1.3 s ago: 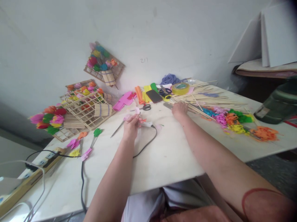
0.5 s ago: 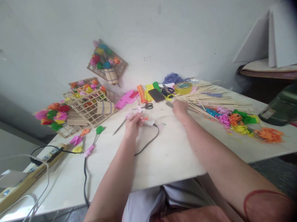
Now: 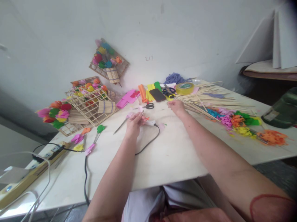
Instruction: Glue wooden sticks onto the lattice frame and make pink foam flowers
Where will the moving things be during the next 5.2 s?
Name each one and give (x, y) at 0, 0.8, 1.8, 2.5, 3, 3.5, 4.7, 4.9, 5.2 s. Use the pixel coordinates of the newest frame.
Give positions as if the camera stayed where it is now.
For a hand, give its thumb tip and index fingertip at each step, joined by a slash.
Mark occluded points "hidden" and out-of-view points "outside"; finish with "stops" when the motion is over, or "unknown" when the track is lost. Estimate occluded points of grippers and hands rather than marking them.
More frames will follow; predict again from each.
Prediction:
pale pink foam flower bud: (141, 109) (147, 110) (147, 112) (147, 112) (144, 110) (135, 108) stops
thin flower stem stick: (171, 103) (148, 117) (149, 119) (149, 119) (148, 125) (140, 125) stops
left hand: (142, 114)/(143, 114) (148, 116)/(148, 115) (149, 117)/(149, 116) (148, 117)/(149, 117) (145, 116)/(145, 115) (138, 113)/(137, 113) stops
right hand: (168, 105)/(168, 104) (150, 114)/(151, 113) (150, 114)/(149, 112) (150, 113)/(151, 112) (149, 111)/(149, 111) (144, 126)/(147, 126) stops

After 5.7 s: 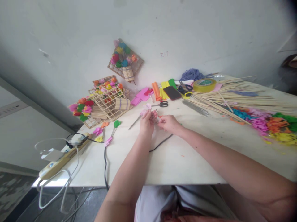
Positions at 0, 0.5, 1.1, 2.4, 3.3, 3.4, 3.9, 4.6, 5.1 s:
white hot glue gun: (157, 121) (157, 121) (157, 120) (165, 105) stops
pale pink foam flower bud: (148, 106) (148, 106) (140, 106) (146, 109) stops
thin flower stem stick: (155, 121) (155, 121) (146, 121) (149, 123) stops
left hand: (152, 111)/(151, 110) (151, 111)/(151, 110) (143, 110)/(143, 109) (149, 112)/(149, 111) stops
right hand: (159, 125)/(159, 127) (158, 126)/(158, 127) (161, 123)/(163, 118) (162, 114)/(164, 115) (164, 109)/(163, 114) (164, 109)/(163, 115) (163, 109)/(164, 116) stops

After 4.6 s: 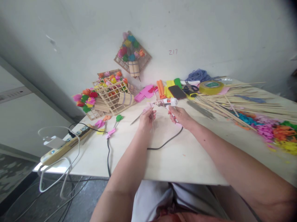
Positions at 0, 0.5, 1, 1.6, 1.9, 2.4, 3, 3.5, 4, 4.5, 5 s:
white hot glue gun: (170, 103) (171, 103) (170, 103) (169, 104) (168, 105) (169, 104) (168, 106) (167, 106) (167, 106) (169, 104) (162, 114)
right hand: (169, 106)/(170, 114) (169, 106)/(169, 114) (169, 106)/(169, 114) (168, 108)/(169, 115) (167, 108)/(168, 116) (168, 107)/(169, 115) (166, 108)/(168, 116) (166, 109)/(168, 117) (166, 109)/(169, 116) (168, 107)/(169, 115) (162, 119)/(168, 116)

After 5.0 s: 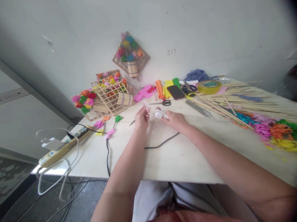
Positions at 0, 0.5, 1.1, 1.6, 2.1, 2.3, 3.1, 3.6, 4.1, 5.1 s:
white hot glue gun: (161, 114) (161, 119) (164, 121) stops
pale pink foam flower bud: (147, 105) (147, 102) (151, 104) (155, 104) (156, 104) (157, 104) stops
pale pink foam petal: hidden hidden (178, 122) (177, 117) (164, 98) (162, 99) (159, 103) stops
left hand: (147, 107)/(146, 107) (149, 105)/(148, 107) (153, 107)/(152, 108) (156, 108)/(155, 109) (157, 108)/(156, 110) (158, 109)/(157, 110) (158, 110)/(159, 110) stops
right hand: (161, 119)/(167, 116) (164, 115)/(166, 113) (178, 123)/(176, 119) (176, 116)/(177, 115) (165, 97)/(167, 96) (163, 98)/(165, 97) (160, 103)/(161, 102) (160, 100)/(160, 98) (157, 104)/(159, 107) (158, 102)/(159, 105)

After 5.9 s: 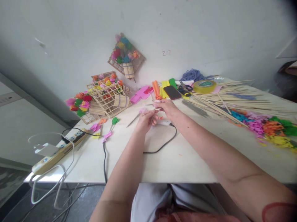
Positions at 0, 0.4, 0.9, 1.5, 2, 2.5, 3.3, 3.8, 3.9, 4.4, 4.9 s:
left hand: (156, 111)/(158, 112) (155, 109)/(155, 111) (156, 110)/(156, 111) (158, 111)/(158, 114) (158, 111)/(157, 114) (158, 111)/(157, 114) (159, 112)/(158, 115) stops
right hand: (154, 104)/(156, 105) (161, 95)/(157, 100) (158, 99)/(159, 103) (154, 105)/(157, 105) (155, 101)/(155, 104) (157, 101)/(158, 103) (156, 103)/(157, 105) (156, 107)/(155, 107) (156, 107)/(155, 107) (157, 104)/(158, 106) (158, 102)/(158, 104)

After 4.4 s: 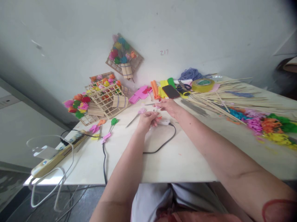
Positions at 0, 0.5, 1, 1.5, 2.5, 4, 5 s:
pale pink foam flower bud: (158, 105) (158, 105) (157, 105) (157, 104) (159, 100) (164, 100) (165, 101)
left hand: (159, 113)/(158, 116) (160, 113)/(158, 116) (159, 113)/(158, 116) (158, 112)/(158, 116) (157, 111)/(156, 116) (132, 114)/(133, 114) (132, 118)/(132, 117)

